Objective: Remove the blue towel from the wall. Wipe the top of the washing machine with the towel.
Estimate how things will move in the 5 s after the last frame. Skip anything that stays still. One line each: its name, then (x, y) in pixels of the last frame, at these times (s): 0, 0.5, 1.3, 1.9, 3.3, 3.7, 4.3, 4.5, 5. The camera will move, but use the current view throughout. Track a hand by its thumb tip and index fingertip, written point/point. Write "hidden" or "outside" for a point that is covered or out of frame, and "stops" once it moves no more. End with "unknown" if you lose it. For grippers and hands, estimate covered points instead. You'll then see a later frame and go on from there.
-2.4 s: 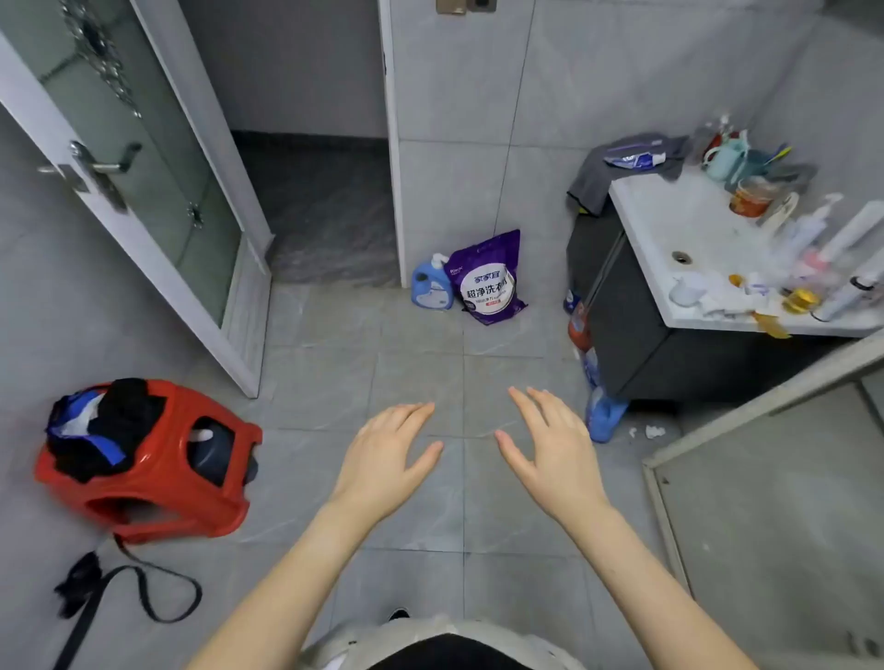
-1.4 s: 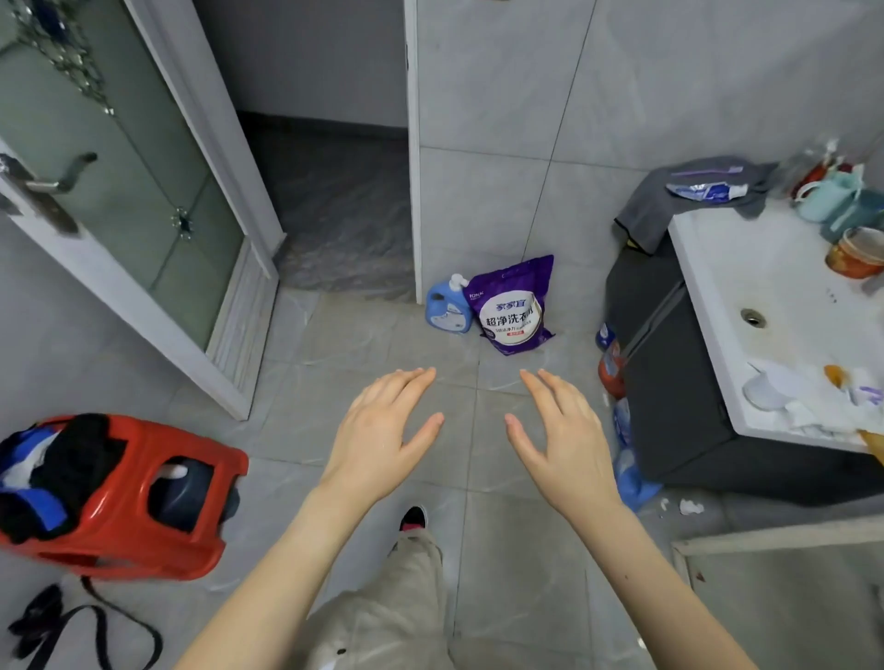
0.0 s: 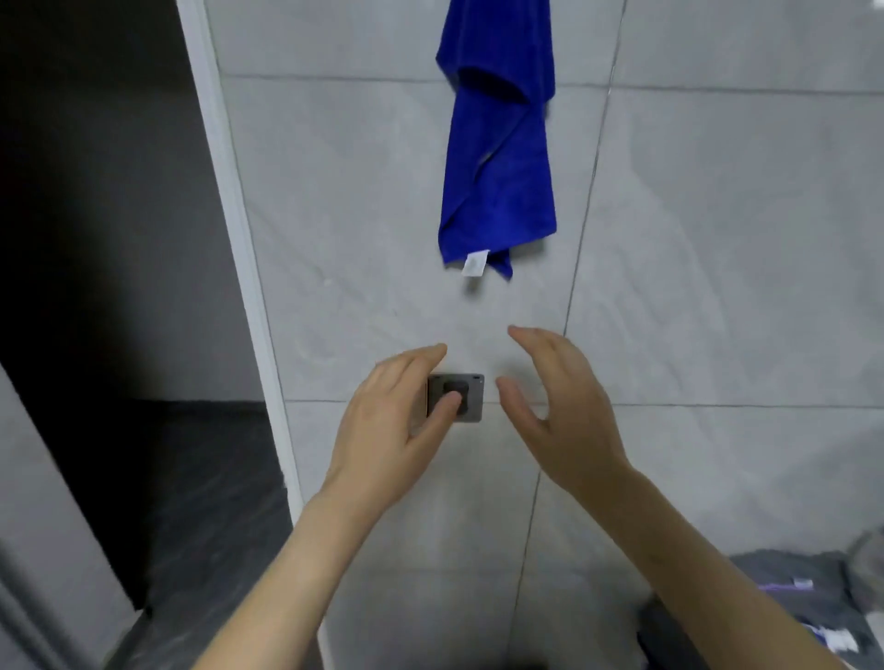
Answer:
blue towel: (497, 124) (497, 124) (504, 45) (532, 232) hidden hidden hidden hidden hidden
left hand: (452, 392)/(444, 347) (420, 98)/(406, 35) (406, 106)/(391, 36) (389, 160)/(385, 116) unknown
right hand: (506, 375)/(513, 331) (482, 12)/outside outside (502, 134)/(552, 51) unknown

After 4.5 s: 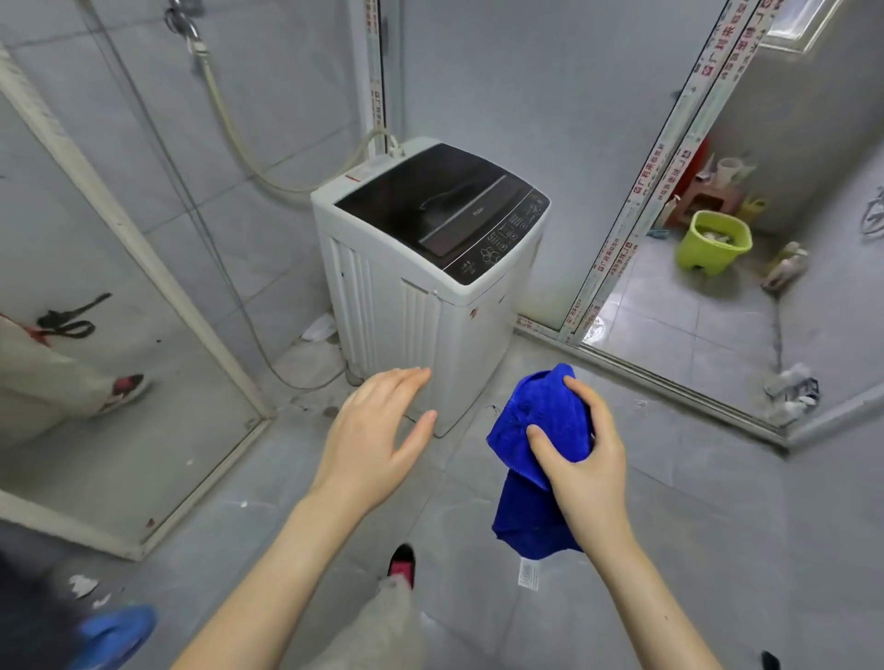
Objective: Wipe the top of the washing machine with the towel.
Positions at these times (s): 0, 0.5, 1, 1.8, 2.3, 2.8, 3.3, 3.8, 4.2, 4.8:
blue towel: (536, 459) (532, 257) (546, 198) (565, 183) (549, 205) (548, 210) (543, 201) (535, 205) (529, 213) (531, 226)
left hand: (428, 410)/(426, 377) (453, 221)/(450, 211) (484, 183)/(474, 183) (523, 197)/(512, 182) (522, 213)/(513, 199) (522, 215)/(513, 200) (522, 214)/(513, 199) (515, 208)/(512, 199) (494, 219)/(488, 209) (490, 224)/(489, 212)
right hand: (532, 429)/(562, 384) (531, 247)/(551, 213) (543, 187)/(554, 158) (567, 184)/(562, 163) (539, 194)/(547, 192) (544, 198)/(543, 192) (539, 189)/(540, 185) (531, 201)/(526, 197) (525, 210)/(519, 206) (524, 210)/(518, 205)

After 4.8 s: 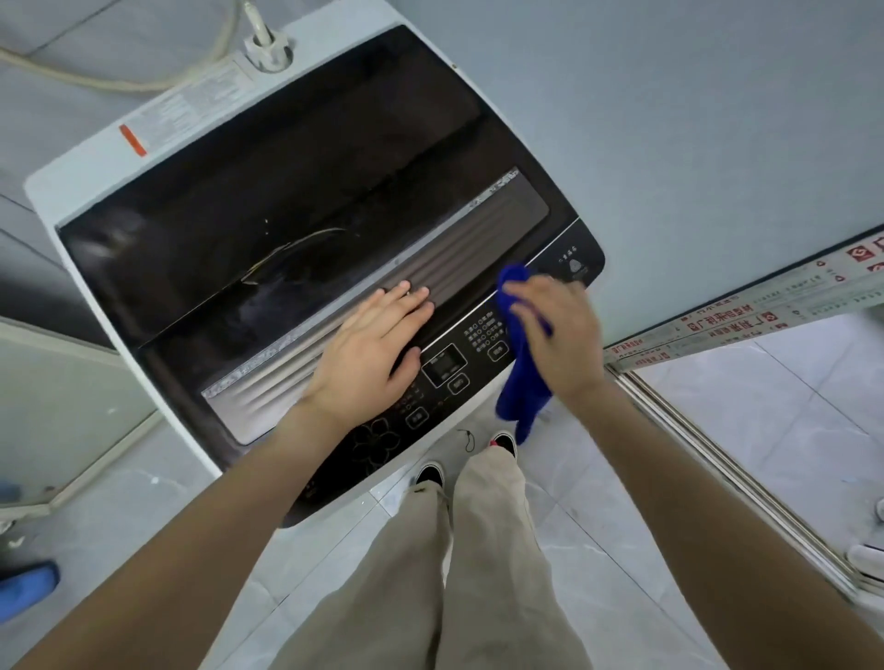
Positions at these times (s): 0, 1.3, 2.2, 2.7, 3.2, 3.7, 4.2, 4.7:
blue towel: (522, 352) (450, 450) (266, 489) (317, 468) (382, 416) (446, 360) (506, 311) (541, 262)
left hand: (414, 343)/(425, 301) (306, 437)/(321, 392) (202, 436)/(191, 380) (194, 436)/(189, 380) (276, 385)/(257, 343) (365, 339)/(361, 294) (367, 332)/(366, 292) (370, 332)/(366, 291)
right hand: (522, 303)/(512, 282) (469, 357)/(464, 332) (265, 413)/(267, 388) (306, 373)/(299, 352) (338, 331)/(323, 311) (407, 305)/(390, 283) (481, 233)/(475, 211) (523, 159)/(519, 148)

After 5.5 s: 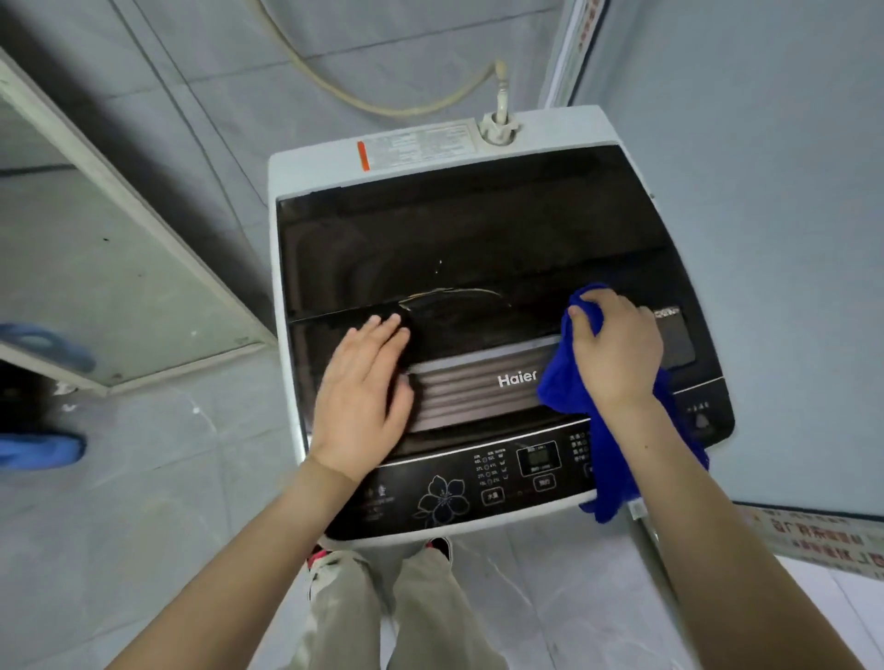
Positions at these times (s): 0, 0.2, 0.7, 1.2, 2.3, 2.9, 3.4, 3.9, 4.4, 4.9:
blue towel: (587, 401) (593, 407) (547, 411) (503, 429) (391, 426) (406, 417) (496, 400) (533, 396) (532, 403) (594, 386)
left hand: (399, 373)/(401, 330) (351, 365)/(340, 322) (350, 363)/(342, 320) (330, 372)/(342, 324) (286, 366)/(295, 308) (292, 351)/(303, 303) (351, 335)/(345, 293) (345, 333)/(345, 292) (444, 296)/(446, 257) (474, 285)/(476, 251)
right hand: (582, 306)/(589, 300) (531, 320)/(536, 325) (447, 344)/(452, 342) (386, 367)/(393, 343) (309, 335)/(316, 313) (327, 325)/(332, 305) (518, 276)/(525, 264) (544, 274)/(544, 259) (516, 298)/(512, 277) (570, 282)/(568, 266)

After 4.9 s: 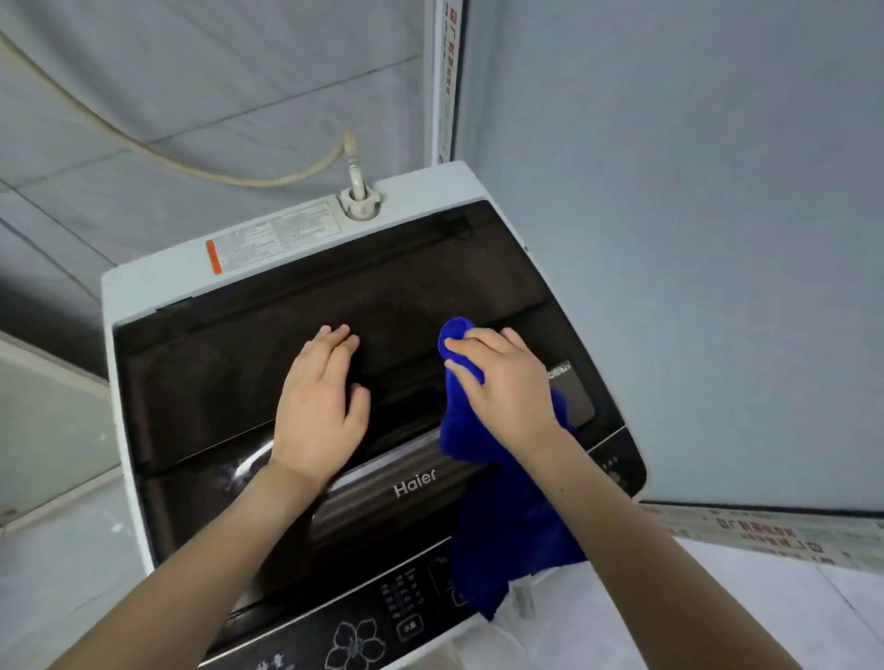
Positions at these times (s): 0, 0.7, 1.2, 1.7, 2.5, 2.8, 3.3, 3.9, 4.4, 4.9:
blue towel: (500, 470) (545, 395) (550, 387) (555, 376) (514, 339) (500, 386) (387, 405) (327, 427) (310, 378) (234, 404)
left hand: (354, 386)/(353, 343) (391, 331)/(400, 300) (390, 329)/(400, 298) (388, 330)/(400, 299) (390, 331)/(401, 299) (312, 349)/(321, 312) (204, 393)/(213, 350) (171, 401)/(183, 359) (137, 410)/(136, 368) (135, 450)/(121, 397)
right hand: (457, 361)/(453, 342) (534, 261)/(529, 252) (538, 267)/(534, 257) (545, 270)/(538, 264) (479, 218)/(479, 213) (442, 312)/(434, 296) (266, 392)/(253, 372) (191, 412)/(183, 387) (202, 315)/(207, 294) (116, 343)/(116, 328)

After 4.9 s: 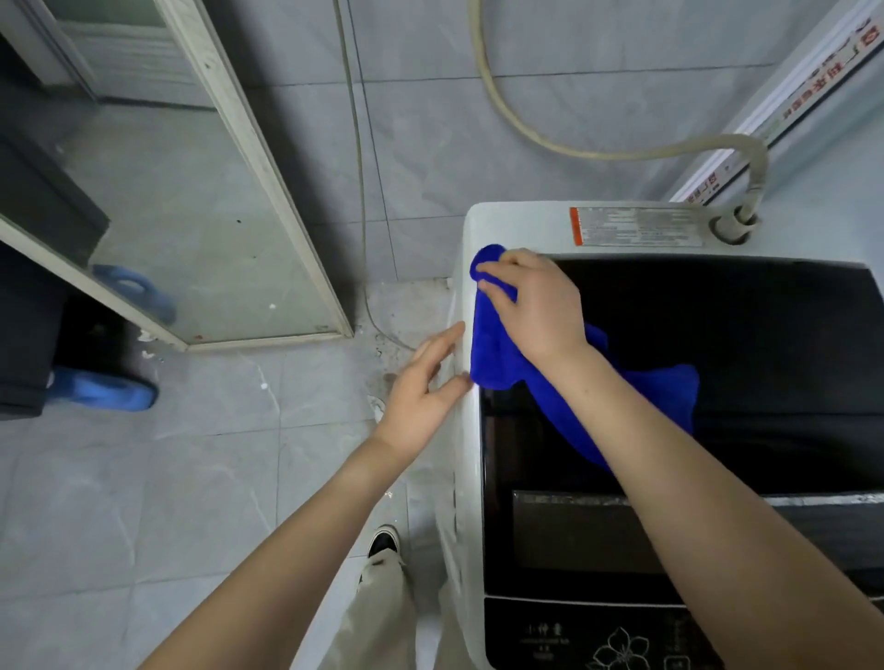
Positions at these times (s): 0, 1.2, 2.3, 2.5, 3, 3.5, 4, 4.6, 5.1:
blue towel: (566, 380) (612, 337) (790, 369) (786, 383) (697, 445) (699, 467) (698, 452) (699, 454) (666, 436)
left hand: (464, 381)/(465, 328) (497, 390)/(473, 315) (548, 339)/(520, 292) stops
right hand: (488, 280)/(482, 264) (584, 212)/(583, 200) (836, 260)/(829, 248) (840, 288)/(835, 270) (671, 391)/(658, 367) (664, 412)/(645, 388) (669, 375)/(653, 350) (681, 395)/(669, 367) (638, 364)/(636, 341)

